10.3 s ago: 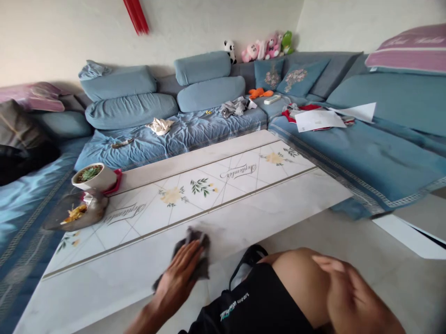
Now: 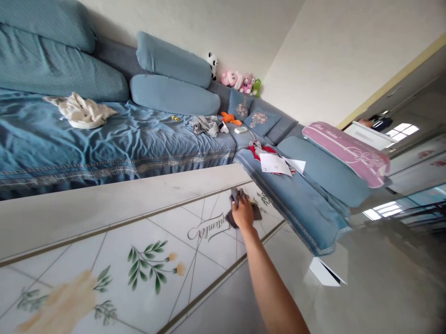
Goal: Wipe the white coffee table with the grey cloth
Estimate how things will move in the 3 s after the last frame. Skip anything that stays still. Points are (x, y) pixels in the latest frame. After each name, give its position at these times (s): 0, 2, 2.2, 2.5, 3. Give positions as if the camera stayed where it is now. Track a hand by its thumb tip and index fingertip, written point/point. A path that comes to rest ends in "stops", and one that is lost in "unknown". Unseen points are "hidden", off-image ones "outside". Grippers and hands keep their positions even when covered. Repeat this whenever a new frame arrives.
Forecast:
grey cloth: (242, 209) (100, 295) (179, 288) (279, 263) outside
right hand: (233, 204)/(235, 198) (90, 315)/(94, 277) (165, 313)/(163, 284) (265, 254)/(267, 242) outside

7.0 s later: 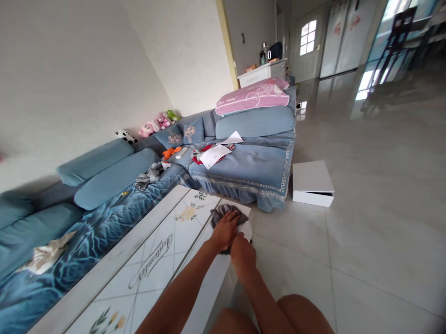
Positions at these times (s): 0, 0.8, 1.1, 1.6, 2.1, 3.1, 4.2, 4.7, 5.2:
grey cloth: (227, 221) (237, 214) (189, 203) (199, 214) (156, 252) outside (186, 190) (192, 236) (189, 228)
left hand: (236, 229)/(242, 217) (241, 224)/(245, 213) (200, 201)/(206, 195) (206, 218)/(213, 210) unknown

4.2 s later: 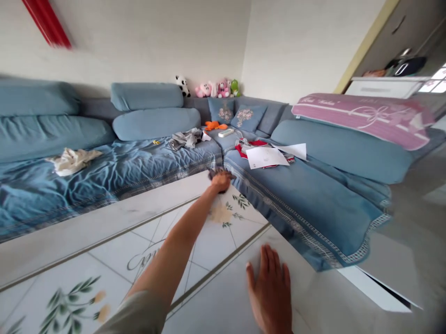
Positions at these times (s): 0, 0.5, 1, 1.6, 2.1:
grey cloth: (221, 177) (218, 249) (217, 235) (216, 221) outside
left hand: (226, 174)/(228, 174) (231, 261)/(241, 246) unknown

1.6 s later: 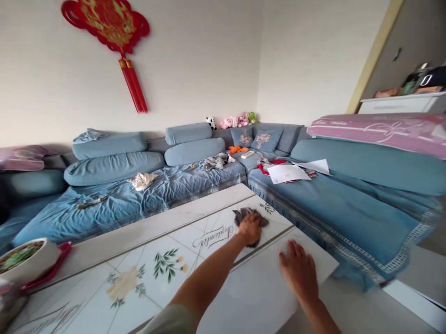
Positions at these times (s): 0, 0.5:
grey cloth: (249, 223) (147, 301)
left hand: (258, 229)/(260, 220) (158, 307)/(173, 281)

